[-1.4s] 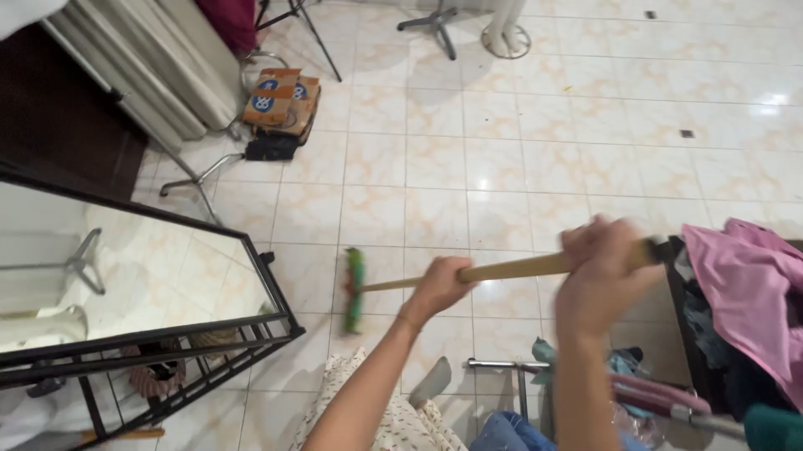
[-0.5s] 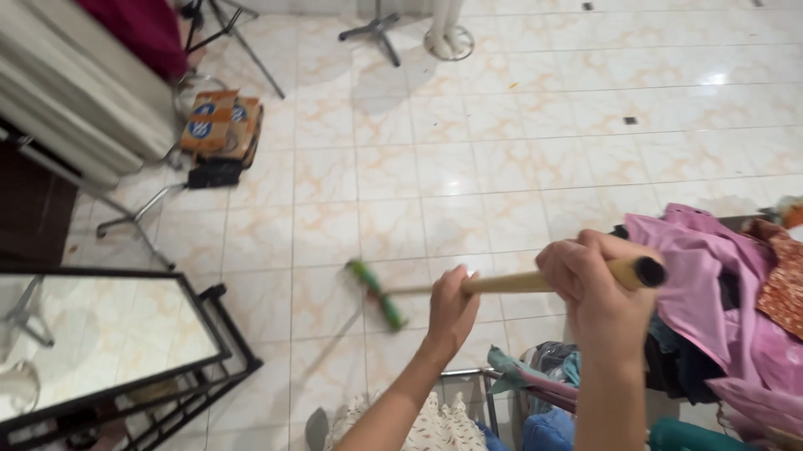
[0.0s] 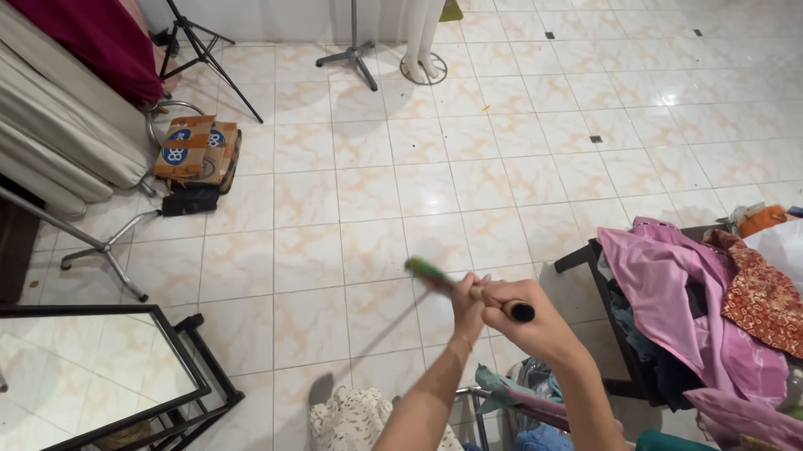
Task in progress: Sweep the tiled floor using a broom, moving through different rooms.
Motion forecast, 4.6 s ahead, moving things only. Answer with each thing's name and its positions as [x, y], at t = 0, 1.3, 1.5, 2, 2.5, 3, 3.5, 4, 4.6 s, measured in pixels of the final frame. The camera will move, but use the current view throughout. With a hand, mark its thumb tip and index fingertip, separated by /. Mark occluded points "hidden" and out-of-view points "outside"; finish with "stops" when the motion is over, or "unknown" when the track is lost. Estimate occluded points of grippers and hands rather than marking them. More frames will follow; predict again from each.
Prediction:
green broom with wooden handle: [477, 293] [445, 185] [440, 216] [520, 207] [565, 256] [615, 256] [385, 187] [323, 184] [393, 176]
left hand: [492, 277]/[480, 290] [462, 204]/[453, 207] [439, 233]/[429, 233] [535, 216]/[519, 218] [554, 289]/[543, 291] [591, 281]/[588, 274] [376, 211]/[368, 211] [328, 212]/[325, 203] [393, 192]/[391, 189]
right hand: [489, 313]/[509, 315] [446, 160]/[453, 164] [527, 180]/[519, 199] [528, 216]/[532, 218] [604, 195]/[610, 210] [718, 246]/[712, 257] [449, 136]/[442, 151] [353, 146]/[350, 142] [426, 144]/[418, 157]

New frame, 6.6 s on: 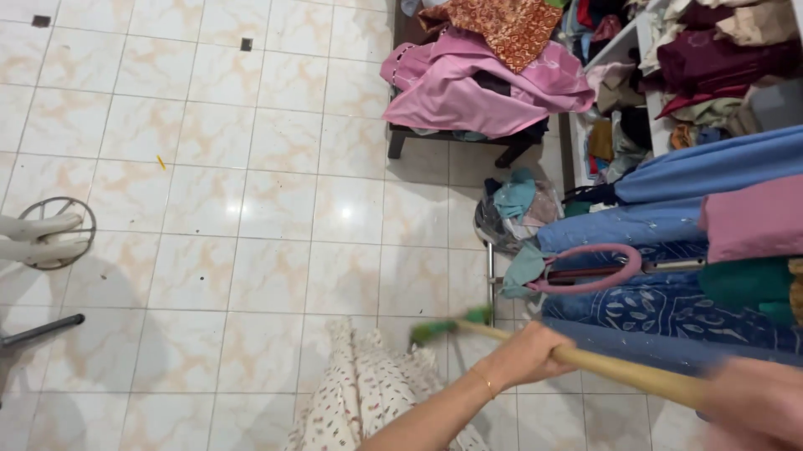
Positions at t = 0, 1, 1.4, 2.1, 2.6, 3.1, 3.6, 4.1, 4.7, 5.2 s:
green broom with wooden handle: [577, 358] [546, 286] [474, 250] outside [201, 325] [168, 284] [156, 98] [104, 67] [142, 35] [267, 168]
left hand: [570, 363]/[560, 356] [524, 288]/[517, 287] [463, 233]/[455, 237] outside [268, 285]/[265, 298] [197, 292]/[194, 299] [198, 116]/[190, 120] [176, 105]/[171, 108] [195, 78]/[184, 75] [275, 176]/[275, 174]
right hand: [697, 381]/[692, 398] [668, 280]/[671, 307] [558, 282]/[575, 299] outside [219, 414]/[247, 395] [156, 213]/[163, 229] [125, 66]/[146, 68] outside outside [313, 152]/[313, 152]

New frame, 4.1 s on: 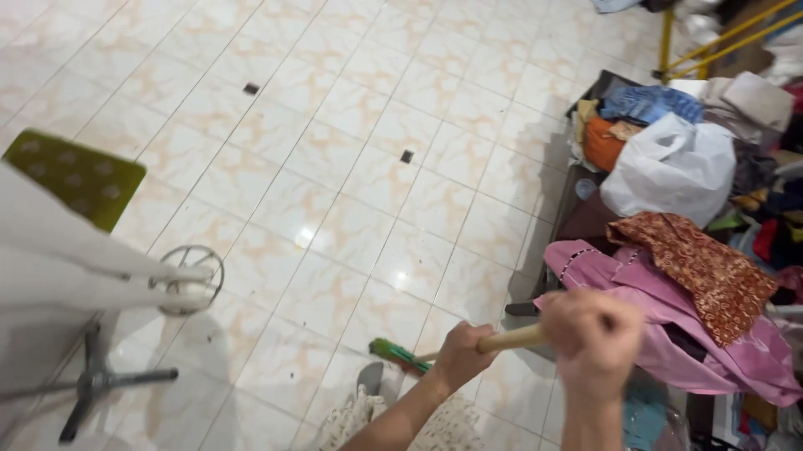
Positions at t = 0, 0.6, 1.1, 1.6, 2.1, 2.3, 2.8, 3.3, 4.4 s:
green broom with wooden handle: [497, 342] [549, 326] [531, 404] [613, 317] [586, 235] [586, 212] [422, 233] [509, 97] [480, 60]
left hand: [500, 346]/[494, 347] [544, 342]/[532, 333] [521, 398]/[520, 395] [583, 324]/[575, 318] [560, 241]/[555, 236] [542, 244]/[532, 238] [417, 253]/[414, 248] [501, 126]/[496, 125] [477, 95]/[474, 97]
right hand: [583, 319]/[589, 350] [700, 421]/[723, 450] outside/[627, 450] [794, 327]/[778, 362] [664, 239]/[666, 264] [769, 180]/[749, 208] [476, 175]/[483, 186] [589, 35]/[600, 52] outside/[539, 4]

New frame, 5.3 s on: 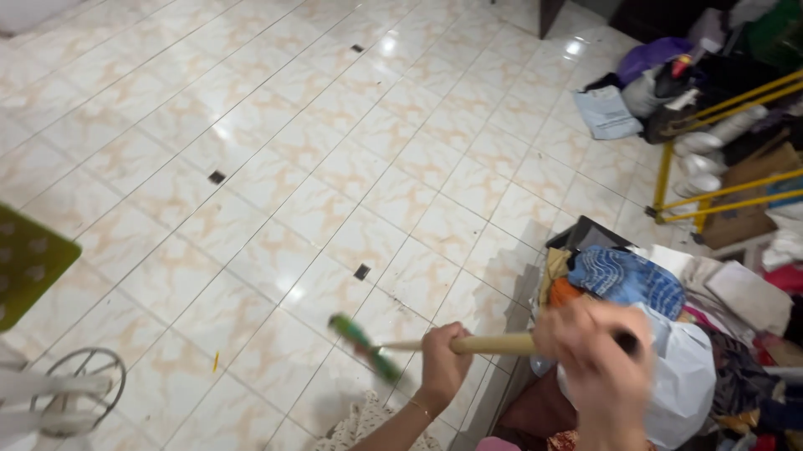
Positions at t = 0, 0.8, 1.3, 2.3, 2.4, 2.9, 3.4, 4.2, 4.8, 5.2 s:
green broom with wooden handle: [474, 343] [580, 328] [574, 365] [399, 266] [429, 252] [529, 170] [564, 135] [599, 156] [471, 151] [473, 128]
left hand: [467, 337]/[464, 345] [557, 329]/[550, 327] [565, 371]/[566, 361] [395, 284]/[389, 282] [423, 269]/[414, 269] [513, 196]/[508, 194] [559, 155]/[548, 163] [591, 171]/[582, 175] [450, 186]/[443, 187] [456, 162]/[453, 161]
right hand: [551, 326]/[576, 349] [718, 311]/[711, 347] [636, 377]/[638, 391] [459, 228]/[456, 238] [486, 219]/[479, 224] [614, 117]/[619, 131] [600, 115]/[617, 124] [635, 151]/[647, 159] [525, 98]/[527, 106] [527, 88]/[522, 99]

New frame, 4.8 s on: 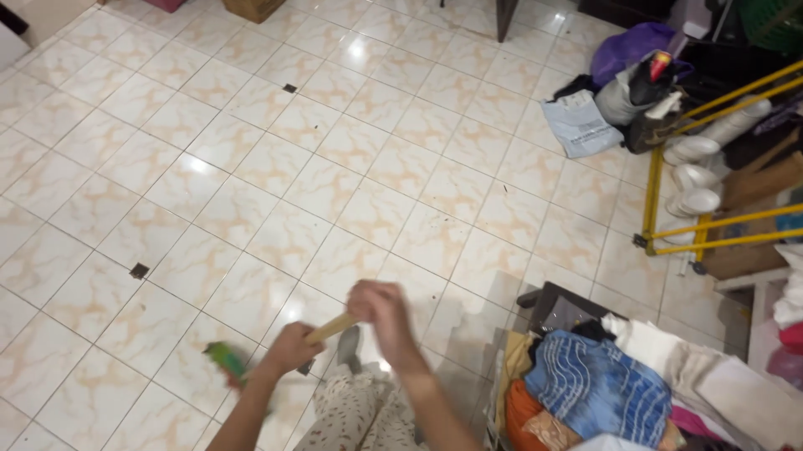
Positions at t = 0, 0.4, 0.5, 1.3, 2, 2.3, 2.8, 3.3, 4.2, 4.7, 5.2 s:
green broom with wooden handle: [321, 333] [355, 249] [389, 219] [332, 163] [413, 120] [426, 51] [283, 94] [357, 36] [415, 40] [425, 84] [480, 75]
left hand: [323, 347]/[320, 342] [355, 273]/[352, 271] [390, 236]/[388, 233] [341, 189]/[336, 181] [418, 146]/[413, 147] [437, 81]/[434, 81] [291, 129]/[289, 128] [378, 78]/[382, 76] [433, 84]/[430, 85] [429, 129]/[427, 131] [488, 103]/[478, 105]
right hand: [358, 294]/[358, 312] [396, 221]/[391, 237] [422, 179]/[415, 195] [370, 119]/[360, 128] [464, 55]/[463, 57] [440, 4]/[449, 4] [318, 39]/[314, 44] outside outside [438, 13]/[439, 22] [490, 33]/[496, 35]

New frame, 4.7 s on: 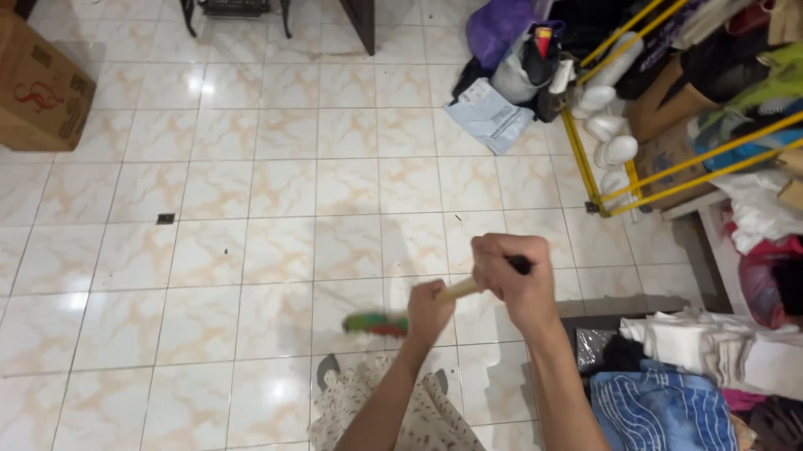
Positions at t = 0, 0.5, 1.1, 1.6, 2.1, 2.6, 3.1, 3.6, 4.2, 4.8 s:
green broom with wooden handle: [452, 292] [529, 260] [595, 308] [699, 255] [587, 205] [773, 251] outside outside outside [711, 171]
left hand: [450, 300]/[446, 301] [514, 244]/[502, 249] [555, 312]/[550, 299] [649, 273]/[645, 261] [560, 224]/[554, 220] [718, 279]/[713, 270] outside outside [791, 279]/[783, 281] [689, 207]/[685, 204]
right hand: [484, 259]/[501, 282] [594, 279]/[608, 285] [681, 297]/[702, 327] outside [692, 203]/[687, 221] outside outside outside outside [789, 144]/outside

